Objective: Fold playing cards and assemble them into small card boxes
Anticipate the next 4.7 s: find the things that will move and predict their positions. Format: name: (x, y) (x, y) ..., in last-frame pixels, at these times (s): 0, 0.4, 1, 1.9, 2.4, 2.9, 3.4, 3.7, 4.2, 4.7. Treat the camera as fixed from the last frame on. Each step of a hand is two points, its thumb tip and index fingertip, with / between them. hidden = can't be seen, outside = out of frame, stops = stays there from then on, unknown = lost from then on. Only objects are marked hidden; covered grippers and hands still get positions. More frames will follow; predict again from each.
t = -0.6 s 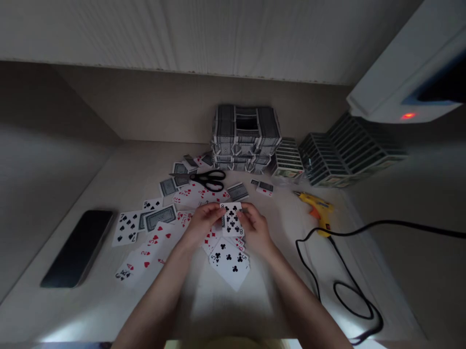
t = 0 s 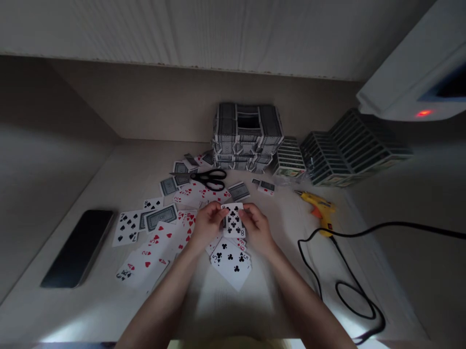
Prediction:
eight of clubs playing card: (234, 220) (235, 218) (236, 217) (236, 216) (234, 222) (234, 223) (236, 225) (237, 223) (236, 228) (234, 232)
left hand: (228, 210)/(222, 217) (229, 208)/(230, 207) (228, 208)/(228, 204) (228, 208)/(229, 201) (226, 211)/(226, 211) (225, 213)/(226, 213) (226, 213)/(228, 213) (227, 212)/(230, 212) (226, 214)/(229, 215) (225, 219)/(232, 218)
right hand: (240, 213)/(237, 212) (243, 209)/(239, 207) (243, 208)/(238, 203) (244, 208)/(237, 201) (241, 211)/(238, 211) (241, 214)/(238, 210) (243, 214)/(240, 212) (245, 212)/(241, 211) (243, 216)/(241, 216) (241, 209)/(241, 221)

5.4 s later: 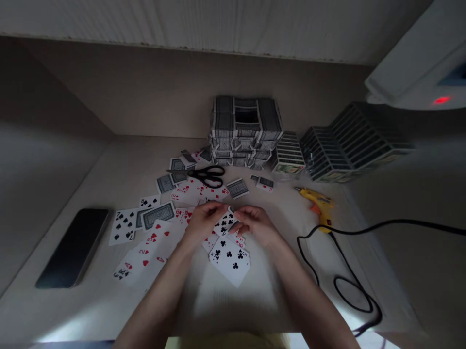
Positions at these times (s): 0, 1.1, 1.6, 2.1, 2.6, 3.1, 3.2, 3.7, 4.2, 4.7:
left hand: (228, 207)/(228, 211) (230, 210)/(225, 219) (229, 210)/(225, 219) (228, 209)/(225, 217) (227, 207)/(224, 217) (226, 207)/(223, 217) (226, 208)/(223, 217) (223, 207)/(220, 219) stops

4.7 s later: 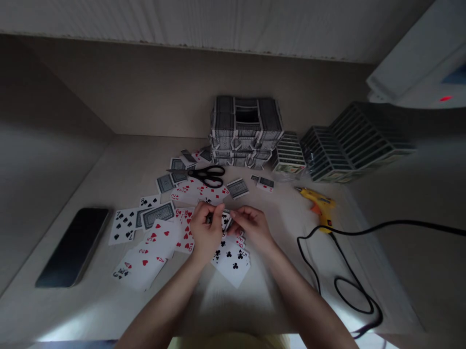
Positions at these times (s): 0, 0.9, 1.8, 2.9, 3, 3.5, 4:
left hand: (220, 207)/(218, 218) (228, 214)/(226, 221) (218, 202)/(216, 215) (229, 209)/(226, 216) (230, 211)/(227, 219) (228, 205)/(224, 218) (233, 208)/(225, 201)
right hand: (231, 212)/(232, 218) (234, 212)/(233, 215) (234, 213)/(232, 215) (235, 207)/(240, 218) (235, 208)/(240, 218) (239, 209)/(241, 217) (238, 205)/(237, 211)

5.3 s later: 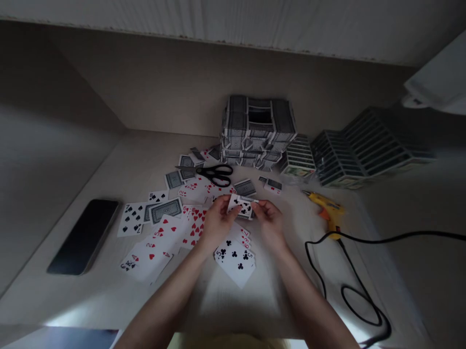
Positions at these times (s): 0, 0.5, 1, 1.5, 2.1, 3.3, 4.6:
eight of clubs playing card: (241, 207) (233, 207) (230, 212) (233, 213) (234, 216) (234, 221) (236, 217)
left hand: (240, 209)/(235, 199) (222, 199)/(227, 209) (222, 203)/(226, 205) unknown
right hand: (253, 203)/(253, 206) (234, 221)/(240, 226) (235, 218)/(236, 212) (243, 211)/(240, 208) (241, 212)/(239, 209) (241, 214)/(240, 216) (246, 207)/(242, 227)

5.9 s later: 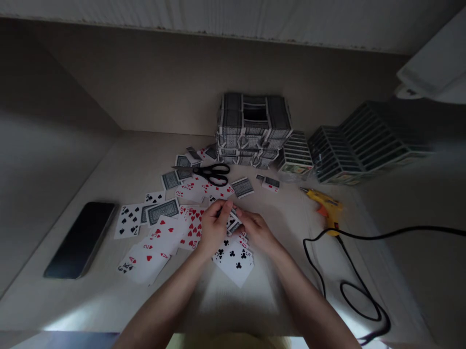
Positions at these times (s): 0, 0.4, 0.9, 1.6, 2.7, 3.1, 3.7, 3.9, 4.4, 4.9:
eight of clubs playing card: (233, 220) (234, 220) (235, 221) (236, 221) (233, 217) (231, 217) (240, 216) (240, 221) (240, 225) (235, 208)
left hand: (231, 204)/(234, 210) (231, 206)/(235, 211) (232, 208)/(234, 212) (234, 208)/(230, 214) (227, 206)/(227, 213) (223, 202)/(224, 213) (236, 209)/(233, 216) (236, 211)/(233, 221) (237, 213)/(234, 222) (231, 204)/(227, 205)
right hand: (237, 212)/(227, 216) (238, 213)/(241, 230) (238, 212)/(243, 228) (239, 212)/(245, 228) (238, 213)/(234, 222) (238, 213)/(234, 218) (245, 208)/(244, 214) (243, 212)/(243, 219) (244, 212)/(243, 223) (238, 211)/(239, 207)

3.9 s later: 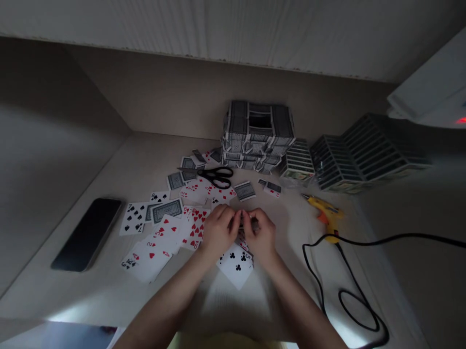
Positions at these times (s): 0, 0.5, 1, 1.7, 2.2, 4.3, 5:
eight of clubs playing card: (241, 223) (241, 228) (237, 211) (234, 209) (239, 218) (250, 211) (244, 214)
left hand: (237, 214)/(234, 223) (239, 215)/(236, 224) (233, 206)/(229, 207) (225, 205)/(227, 194) (233, 210)/(242, 203) (238, 225)/(237, 222) (237, 227)/(237, 223)
right hand: (245, 214)/(245, 221) (245, 215)/(244, 225) (240, 213)/(241, 210) (240, 215)/(240, 212) (241, 220)/(241, 211) (251, 208)/(246, 200) (242, 214)/(241, 202)

